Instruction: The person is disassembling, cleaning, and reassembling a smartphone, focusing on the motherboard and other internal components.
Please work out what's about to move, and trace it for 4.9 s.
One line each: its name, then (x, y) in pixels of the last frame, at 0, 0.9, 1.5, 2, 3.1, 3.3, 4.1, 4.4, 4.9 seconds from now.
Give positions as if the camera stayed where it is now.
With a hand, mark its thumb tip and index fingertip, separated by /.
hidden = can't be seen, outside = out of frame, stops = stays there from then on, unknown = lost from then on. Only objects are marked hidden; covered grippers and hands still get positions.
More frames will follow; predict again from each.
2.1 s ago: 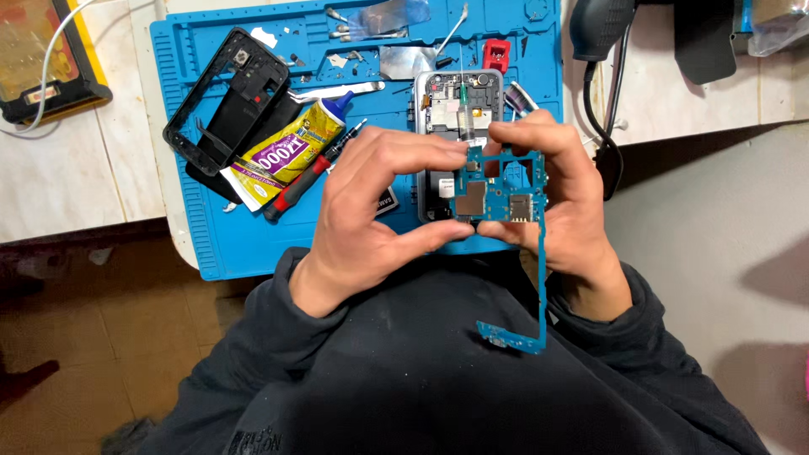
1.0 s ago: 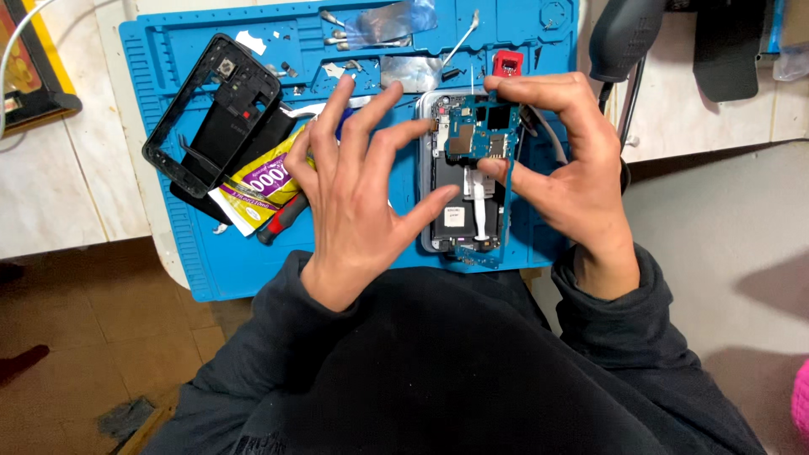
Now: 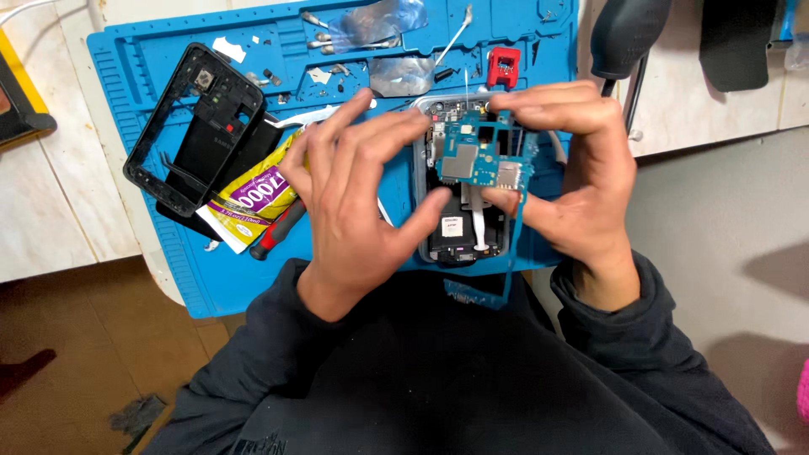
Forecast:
blue phone motherboard: (487, 158) (492, 198) (423, 186) (418, 191) (457, 222) (463, 235) (464, 232) (465, 233) (474, 222)
pink toothbrush: (557, 147) (557, 147) (557, 147) (557, 147) (552, 152) (524, 148) (515, 150) (522, 141) (544, 209)
left hand: (453, 185)/(425, 127) (479, 227)/(460, 149) (407, 213)/(356, 131) (405, 220)/(359, 139) (440, 241)/(417, 165) (444, 243)/(426, 189) (446, 242)/(431, 197) (447, 243)/(428, 188) (465, 252)/(411, 147)
right hand: (485, 195)/(530, 120) (500, 227)/(539, 168) (609, 151)/(609, 143) (504, 178)/(523, 172) (571, 159)/(587, 152) (536, 158)/(551, 140) (526, 152)/(544, 137) (530, 140)/(552, 131) (559, 216)/(576, 205)

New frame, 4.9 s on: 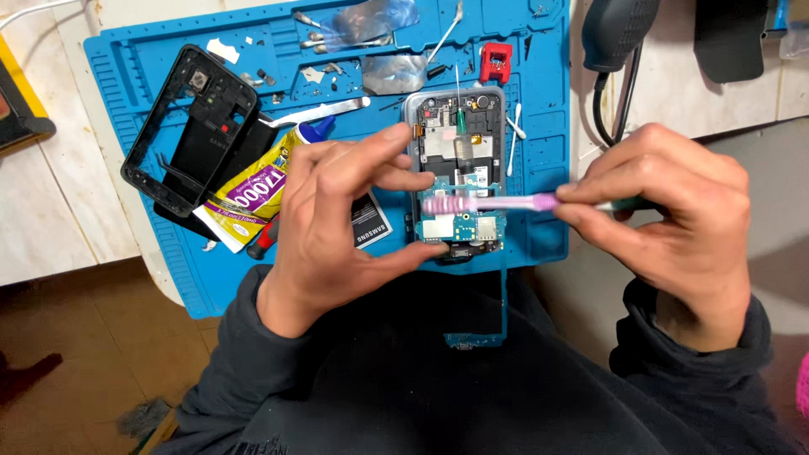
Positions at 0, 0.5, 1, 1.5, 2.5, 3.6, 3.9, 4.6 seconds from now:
blue phone motherboard: (464, 216) (447, 196) (457, 197) (454, 194) (466, 184) (477, 216) (472, 219) (452, 225)
pink toothbrush: (533, 202) (606, 113) (545, 128) hidden hidden hidden hidden hidden
white cotton swab: (514, 128) (514, 128) (514, 128) (519, 124) (541, 162) (481, 195) (470, 189) (478, 186)
left hand: (457, 247)/(398, 141) (430, 229)/(358, 121) (439, 229)/(400, 142) (439, 228)/(397, 142) (448, 213)/(412, 134) (462, 233)/(420, 153) (458, 232)/(412, 161) (444, 243)/(391, 172)
right hand: (550, 209)/(567, 198) (619, 132)/(650, 112) (522, 143)/(542, 138) (527, 125)/(550, 131) (566, 170)/(555, 165) (521, 193)/(531, 185) (501, 197)/(514, 192) (514, 188)/(533, 188)

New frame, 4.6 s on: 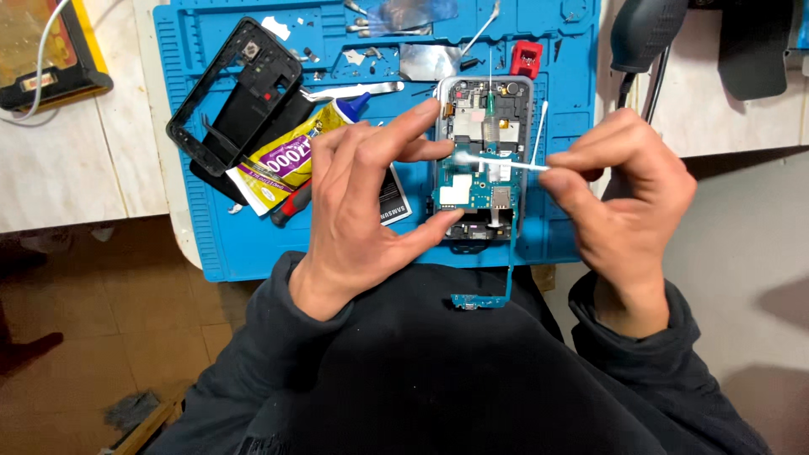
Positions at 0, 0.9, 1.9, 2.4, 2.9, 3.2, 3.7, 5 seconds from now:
blue phone motherboard: (477, 185) (486, 187) (481, 156) (502, 150) (505, 111) (497, 106) (490, 119) (476, 132)
white cotton swab: (503, 163) (504, 169) (559, 123) (554, 139) (554, 139) (554, 139) (554, 139) hidden
left hand: (466, 209)/(425, 119) (471, 207)/(406, 100) (463, 181)/(391, 78) (481, 177)/(429, 72) (467, 153)/(407, 57) (466, 156)/(415, 68) (457, 140)/(447, 121) (428, 145)/(420, 156)
right hand: (540, 157)/(559, 160) (535, 169)/(559, 164) (584, 146)/(606, 143) (496, 192)/(539, 108) (490, 148)/(549, 71) (488, 145)/(555, 79) (484, 162)/(552, 84) (455, 167)/(508, 74)

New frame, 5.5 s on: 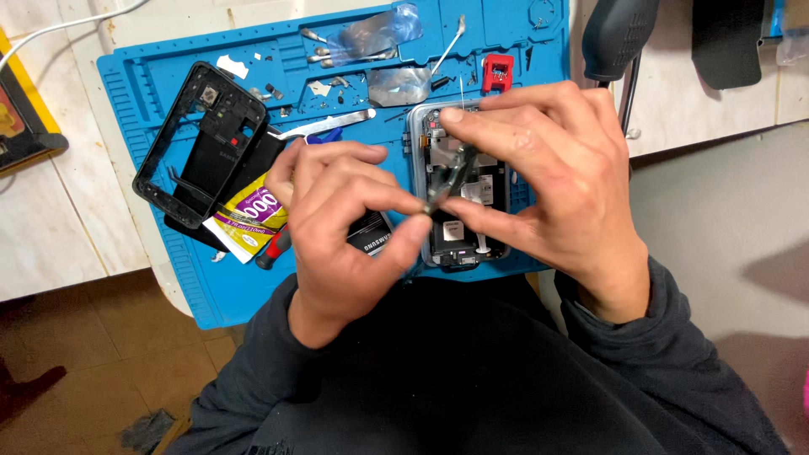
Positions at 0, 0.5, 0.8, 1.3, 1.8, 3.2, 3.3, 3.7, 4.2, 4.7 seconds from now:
blue phone motherboard: (450, 179) (489, 195) (490, 197) (464, 177) (406, 151) (433, 201) (422, 199) (400, 200) (397, 195) (402, 192)
syringe with green needle hub: (469, 174) (469, 174) (469, 174) (469, 174) (472, 170) (541, 165) stops
left hand: (422, 207)/(408, 215) (463, 221)/(442, 150) (468, 224)/(438, 137) (450, 215)/(377, 118) (394, 179)/(299, 98) (446, 197)/(419, 128) (450, 201)/(420, 136) (438, 237)/(409, 135) (435, 224)/(405, 127) (436, 218)/(411, 128)
right hand: (433, 195)/(451, 113) (462, 232)/(471, 134) (468, 238)/(476, 130) (473, 199)/(489, 127) (470, 191)/(473, 135) (449, 244)/(441, 194) (450, 243)/(450, 185) (452, 208)/(482, 157) (579, 150)/(629, 95) (546, 160)/(572, 127)

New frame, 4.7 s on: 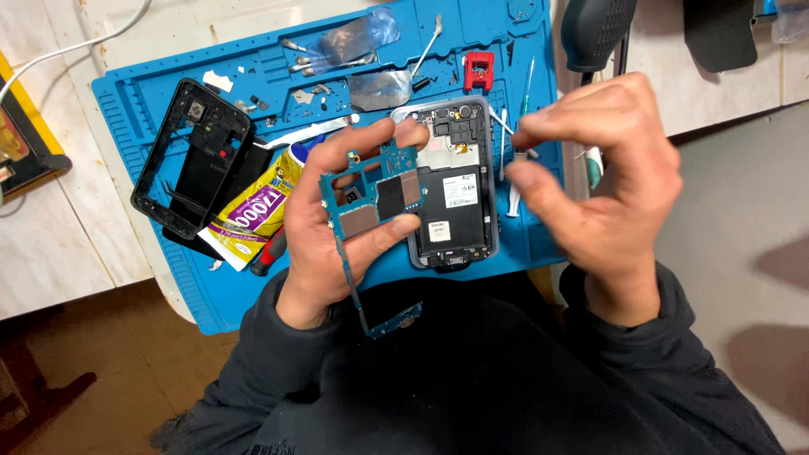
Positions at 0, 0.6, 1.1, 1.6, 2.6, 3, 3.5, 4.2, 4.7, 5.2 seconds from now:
blue phone motherboard: (373, 196) (421, 201) (451, 189) (448, 155) (453, 143) stops
left hand: (408, 220)/(380, 131) (419, 224)/(403, 143) (437, 204)/(396, 127) (444, 182)/(394, 109) (432, 174)/(384, 131) (434, 181)/(396, 146) (431, 176)/(415, 139) (435, 178)/(412, 143) (434, 174)/(414, 142) (429, 173)/(412, 143)
right hand: (514, 156)/(540, 121) (490, 243)/(463, 166) (490, 176)/(495, 132) (465, 193)/(475, 114) (463, 159)/(481, 109) (460, 159)/(477, 106) (461, 158)/(482, 108) (459, 159)/(475, 107) (462, 167)/(470, 111) (470, 171)/(471, 118)

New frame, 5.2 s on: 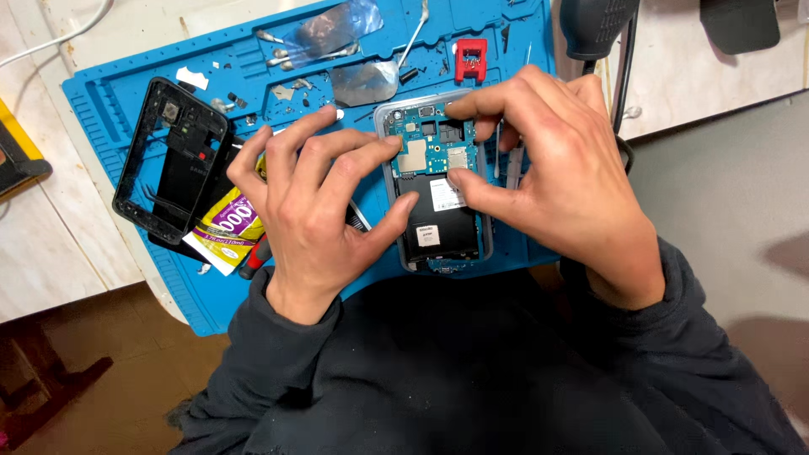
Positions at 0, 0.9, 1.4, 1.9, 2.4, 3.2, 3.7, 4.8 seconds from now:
left hand: (412, 180)/(392, 148) (416, 179)/(397, 141) (414, 185)/(397, 145) (415, 179)/(397, 141) (409, 179)/(394, 141) (423, 174)/(405, 91) (419, 168)/(381, 89) (353, 112)/(376, 131)
right hand: (456, 175)/(456, 119) (452, 171)/(453, 116) (453, 171)/(454, 115) (453, 169)/(453, 116) (454, 168)/(453, 109) (458, 194)/(468, 125) (447, 177)/(454, 97) (450, 162)/(442, 115)

